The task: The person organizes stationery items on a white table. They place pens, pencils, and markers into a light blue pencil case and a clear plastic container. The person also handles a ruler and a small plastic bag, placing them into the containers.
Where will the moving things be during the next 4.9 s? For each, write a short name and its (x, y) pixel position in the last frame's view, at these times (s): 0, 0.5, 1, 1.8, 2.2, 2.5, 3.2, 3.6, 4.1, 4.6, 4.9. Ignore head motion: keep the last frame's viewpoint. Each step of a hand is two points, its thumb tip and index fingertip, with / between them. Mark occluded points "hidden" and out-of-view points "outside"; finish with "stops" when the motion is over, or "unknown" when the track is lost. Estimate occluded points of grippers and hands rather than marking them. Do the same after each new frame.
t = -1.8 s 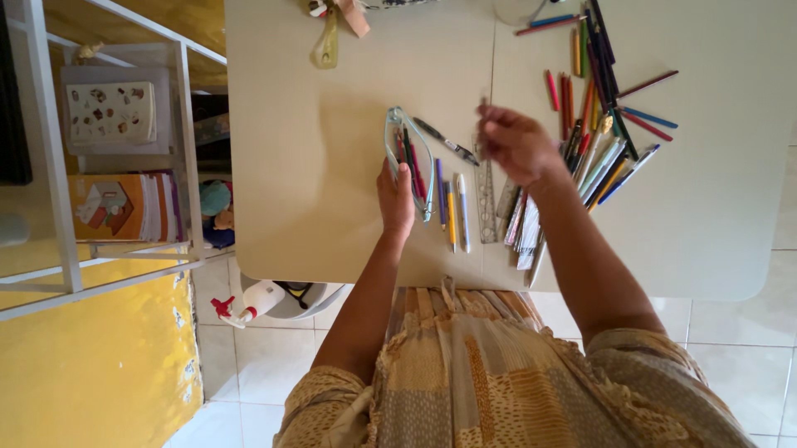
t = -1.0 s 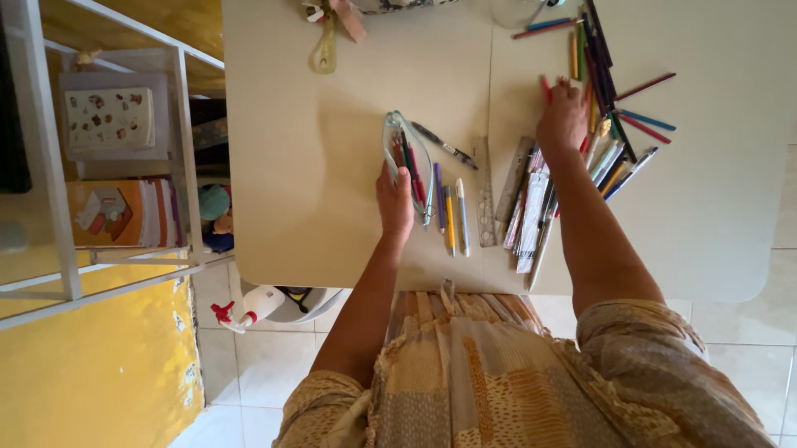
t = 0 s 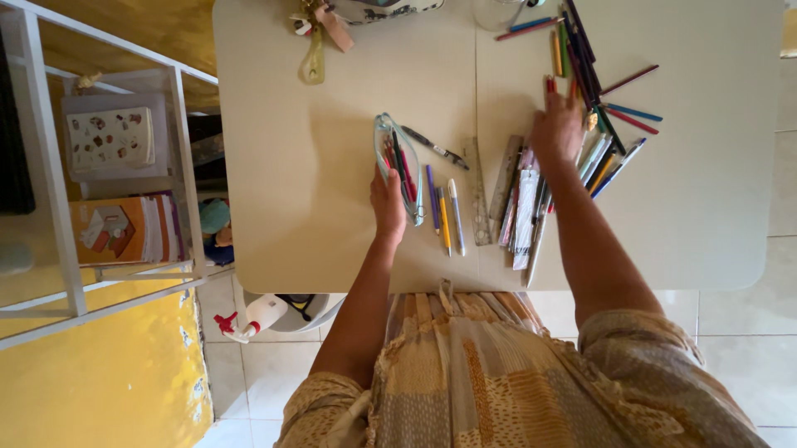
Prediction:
light blue pencil case: (400, 169) (400, 164) (464, 156) (476, 155) (479, 151) (490, 146) (484, 144) (488, 147) stops
dark red pencil: (549, 92) (544, 95) (607, 111) (512, 145) (513, 136) (525, 129) hidden hidden hidden hidden hidden
short orange pencil: (552, 108) (552, 108) (552, 108) (552, 108) (532, 115) (559, 84) (512, 125) (492, 130) (489, 131) hidden hidden
teal blue pencil: (634, 112) (634, 112) (634, 112) (634, 112) (634, 112) (634, 112) (634, 112) (634, 112) (617, 119) (519, 131) (494, 142)
left hand: (394, 172)/(383, 156) (388, 170)/(386, 156) (452, 159)/(445, 138) (463, 159)/(459, 149) (465, 154)/(455, 140) (479, 149)/(466, 133) (477, 147)/(470, 133) (478, 146)/(466, 130) stops
right hand: (543, 113)/(551, 101) (552, 113)/(555, 108) (587, 117)/(596, 104) (559, 120)/(548, 113) (531, 126)/(534, 122) (550, 111)/(550, 106) (503, 145)/(495, 139) (515, 140)/(515, 138) (629, 130)/(624, 129) (517, 155)/(517, 139) (512, 145)/(514, 130)

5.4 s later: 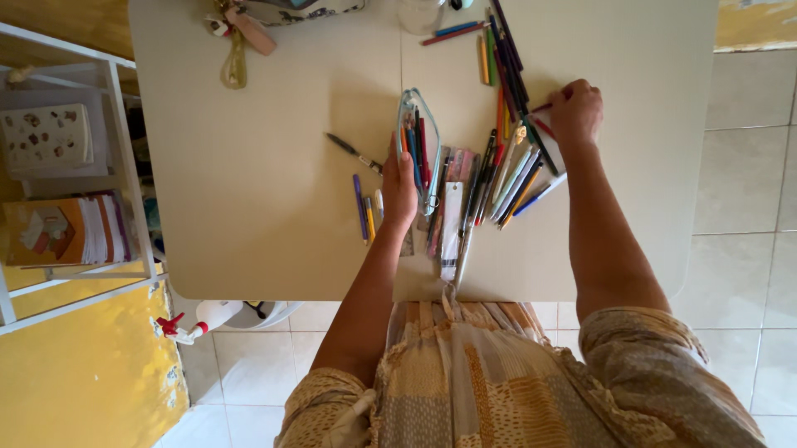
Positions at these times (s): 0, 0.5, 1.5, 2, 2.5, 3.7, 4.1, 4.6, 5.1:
maroon pencil: (550, 103) (563, 96) (420, 158) hidden hidden hidden hidden hidden hidden
red pencil: (545, 129) (545, 129) (545, 129) (557, 152) (449, 163) hidden hidden hidden hidden
dark green pencil: (544, 149) (544, 149) (544, 149) (544, 149) (544, 149) (506, 170) (409, 171) hidden hidden
blue and white pen: (540, 194) (540, 229) stops
right hand: (558, 94)/(567, 94) (568, 92)/(574, 83) (438, 174)/(440, 154) (571, 156)/(571, 153) (462, 162)/(463, 148) (521, 155)/(517, 143) (422, 159)/(428, 136) (528, 51)/(532, 43) (509, 69)/(516, 70)

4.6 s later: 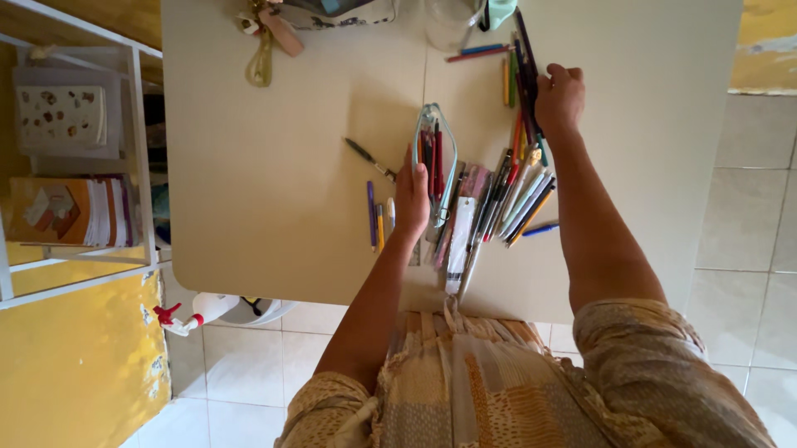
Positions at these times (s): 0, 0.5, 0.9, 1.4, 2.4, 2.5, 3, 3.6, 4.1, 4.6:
dark purple pencil: (532, 90) (526, 84) (500, 135) hidden hidden hidden hidden hidden hidden hidden
burgundy pencil: hidden (486, 121) (486, 121) (462, 125) (442, 165) (441, 165) hidden hidden hidden hidden
yellow pencil: hidden (517, 138) (517, 138) (517, 138) (517, 138) (517, 138) (515, 133) (513, 127) (512, 133) (491, 156)
right hand: (543, 78)/(547, 71) (523, 93)/(530, 95) (513, 112)/(507, 110) (475, 127)/(476, 121) (445, 173)/(446, 156) (440, 171)/(444, 150) (497, 133)/(507, 130) (507, 143)/(516, 138) (507, 144)/(518, 137) (500, 148)/(493, 145)

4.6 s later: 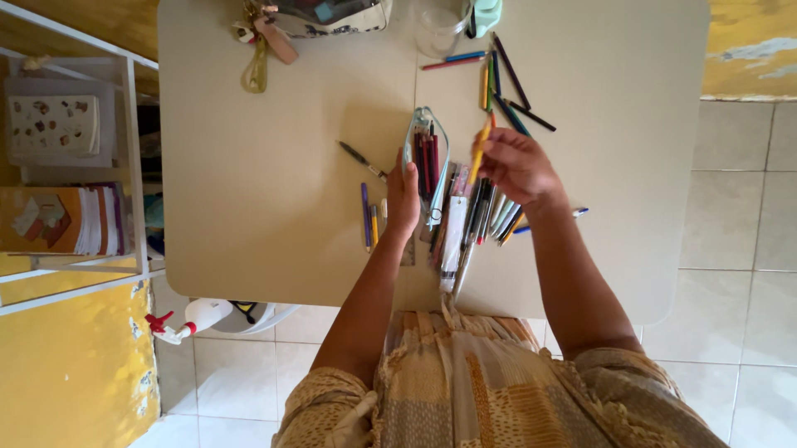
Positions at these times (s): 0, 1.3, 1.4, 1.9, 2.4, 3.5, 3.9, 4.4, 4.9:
yellow pencil: (481, 149) (413, 155) (412, 152) hidden hidden hidden hidden hidden hidden
long orange pencil: (493, 121) (457, 150) (437, 155) hidden hidden hidden hidden hidden hidden
teal green pencil: (518, 123) (518, 123) (518, 123) (518, 123) (518, 123) (513, 124) (488, 129) (426, 149) (422, 160)
left hand: (411, 165)/(407, 146) (410, 166)/(406, 146) (409, 166)/(408, 149) (409, 168)/(407, 145) (408, 169)/(402, 152) (409, 169)/(405, 152) (411, 169)/(404, 151) (409, 169)/(404, 152) (412, 170)/(405, 168)
right hand: (490, 143)/(483, 140) (461, 146)/(459, 140) (441, 157)/(444, 145) (506, 125)/(515, 118) (514, 126)/(514, 124) (519, 139)/(524, 138) (491, 130)/(491, 128) (416, 159)/(425, 138) (528, 124)/(542, 113)

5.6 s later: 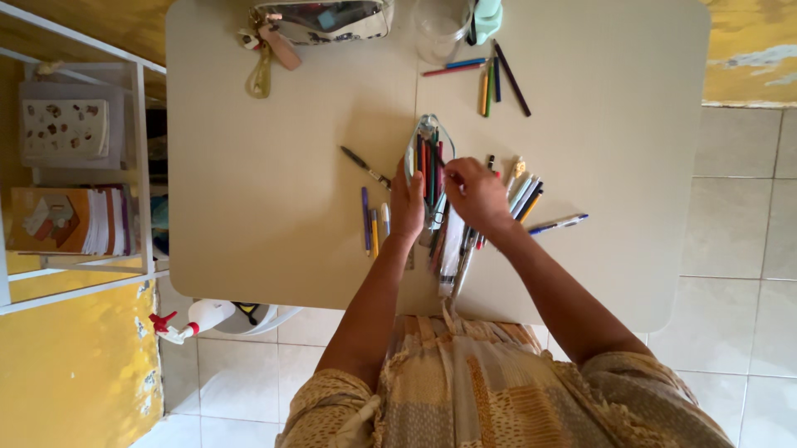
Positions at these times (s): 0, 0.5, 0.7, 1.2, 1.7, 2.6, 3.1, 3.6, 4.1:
short ochre pencil: (483, 92) (483, 92) (489, 90) (478, 116) (422, 166) hidden hidden hidden hidden
light green pencil: (488, 91) (488, 91) (496, 85) (508, 94) (517, 105) (453, 139) (423, 164) hidden hidden
long dark purple pencil: (512, 78) (512, 78) (512, 78) (512, 78) (512, 78) (512, 78) (512, 78) (546, 66) (469, 126)
right hand: (447, 178)/(448, 170) (478, 115)/(478, 95) (480, 122)/(486, 116) (491, 127)/(495, 132) (435, 166)/(445, 169) (460, 160)/(462, 149) (502, 110)/(508, 94) (554, 113)/(547, 108) (492, 162)/(488, 152)

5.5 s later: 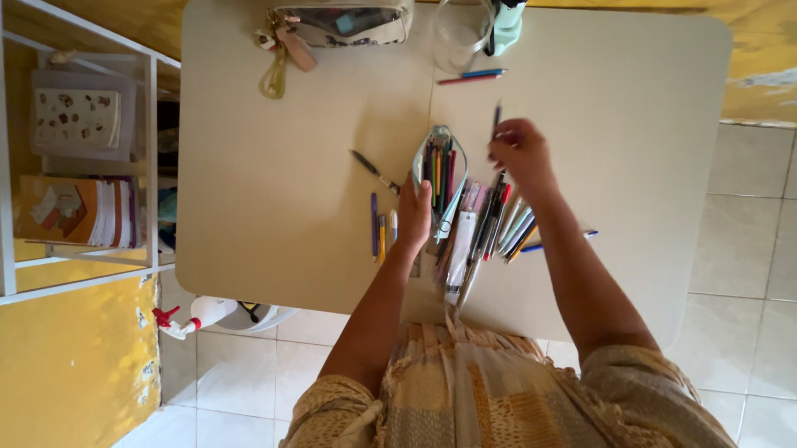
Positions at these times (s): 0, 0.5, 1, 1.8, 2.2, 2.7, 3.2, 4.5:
light blue pencil case: (441, 180) (441, 179) (444, 177) (455, 178) (455, 180) (458, 178) (455, 180) (434, 251)
crimson pencil: (467, 80) (467, 80) (460, 79) (486, 125) (457, 173) hidden hidden hidden
short bright blue pencil: (483, 73) (483, 73) (483, 73) (483, 73) (483, 73) (481, 77) (499, 105) hidden
left hand: (425, 183)/(419, 164) (425, 182)/(421, 165) (427, 182)/(415, 165) (444, 193)/(429, 172) (438, 196)/(435, 180) (439, 192)/(435, 183) (436, 193)/(431, 184) (405, 287)/(404, 242)
right hand: (495, 145)/(499, 132) (467, 128)/(469, 123) (482, 104)/(467, 77) (495, 128)/(492, 123) (475, 190)/(454, 189) (503, 101)/(488, 74) (499, 111)/(497, 105) (433, 280)/(427, 274)

